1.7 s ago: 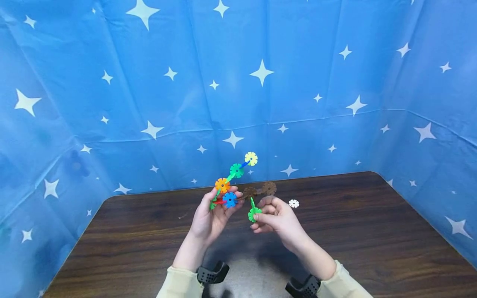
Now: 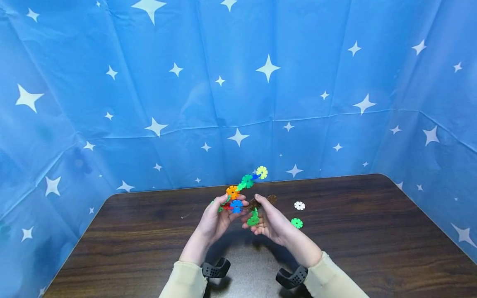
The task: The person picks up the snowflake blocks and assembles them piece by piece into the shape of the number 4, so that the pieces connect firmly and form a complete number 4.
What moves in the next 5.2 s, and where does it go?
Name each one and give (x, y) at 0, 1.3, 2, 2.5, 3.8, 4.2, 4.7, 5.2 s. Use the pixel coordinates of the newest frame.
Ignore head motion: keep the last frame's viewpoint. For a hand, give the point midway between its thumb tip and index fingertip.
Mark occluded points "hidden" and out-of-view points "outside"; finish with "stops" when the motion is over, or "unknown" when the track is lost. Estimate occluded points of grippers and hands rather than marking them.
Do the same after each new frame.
multicolored snowflake block assembly: (237, 206) (243, 210) (236, 205) (235, 203) (227, 198) stops
left hand: (231, 191) (238, 195) (230, 190) (229, 190) (220, 183) stops
right hand: (244, 201) (247, 205) (242, 202) (243, 202) (239, 209) stops

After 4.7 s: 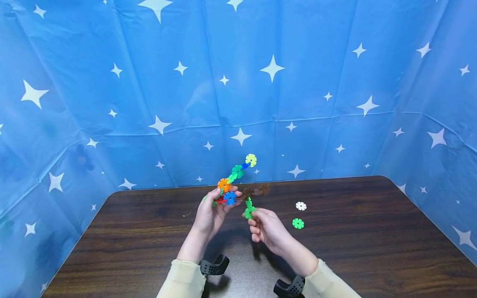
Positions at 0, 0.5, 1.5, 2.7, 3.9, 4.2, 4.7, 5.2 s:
multicolored snowflake block assembly: (230, 198) (230, 198) (232, 200) (241, 204) (228, 197) stops
left hand: (223, 183) (223, 183) (225, 185) (236, 190) (218, 181) stops
right hand: (242, 210) (243, 209) (245, 203) (252, 203) (244, 215) (277, 209) (285, 216) (287, 219)

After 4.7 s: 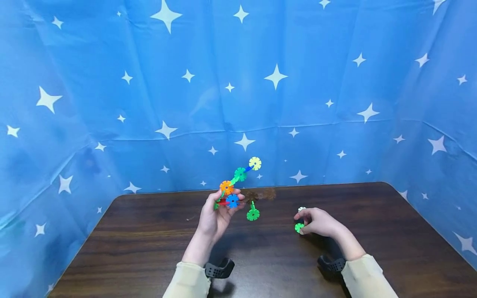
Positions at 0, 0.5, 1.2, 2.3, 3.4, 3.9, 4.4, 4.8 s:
green snowflake block: (300, 228) (299, 228) (294, 184) (257, 189) (256, 193) (251, 189) stops
right hand: (288, 220) (290, 224) (282, 183) (252, 183) (248, 186) (242, 191) stops

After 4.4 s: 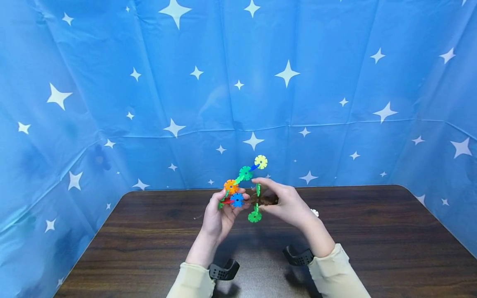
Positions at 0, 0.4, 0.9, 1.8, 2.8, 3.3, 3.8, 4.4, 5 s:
white snowflake block: (315, 213) (315, 213) (315, 213) (315, 213) (313, 214) (314, 214) (310, 203) (283, 180) (264, 176)
right hand: (249, 191) (250, 191) (255, 186) (293, 197) (302, 208) (303, 210) (301, 196) (276, 174) (259, 169)

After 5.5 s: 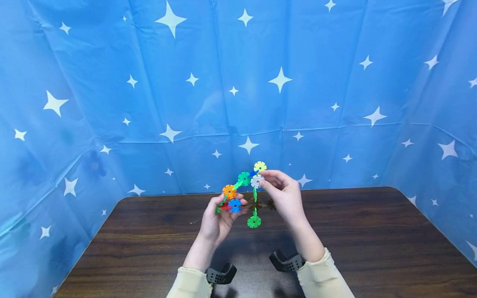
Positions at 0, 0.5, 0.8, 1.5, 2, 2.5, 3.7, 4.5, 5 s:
right hand: (253, 175) (252, 176) (249, 177) (247, 187) (246, 187) (246, 186) (246, 186) (252, 198) (253, 203)

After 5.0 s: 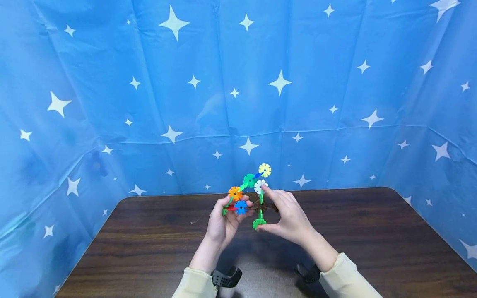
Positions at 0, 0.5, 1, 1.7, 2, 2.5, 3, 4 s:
multicolored snowflake block assembly: (241, 207) (240, 208) (241, 208) (243, 203) (245, 203) (246, 203) (247, 209) (243, 223)
green snowflake block: (262, 198) (260, 200) (261, 200) (264, 196) (265, 194) (265, 195) (263, 200) (258, 218)
white snowflake block: (260, 187) (259, 188) (260, 188) (263, 183) (263, 182) (262, 183) (262, 190) (256, 210)
left hand: (231, 190) (228, 189) (229, 190) (226, 191) (227, 189) (226, 194) (227, 202) (225, 217)
right hand: (253, 203) (250, 205) (250, 205) (253, 201) (254, 201) (253, 201) (253, 204) (248, 216)

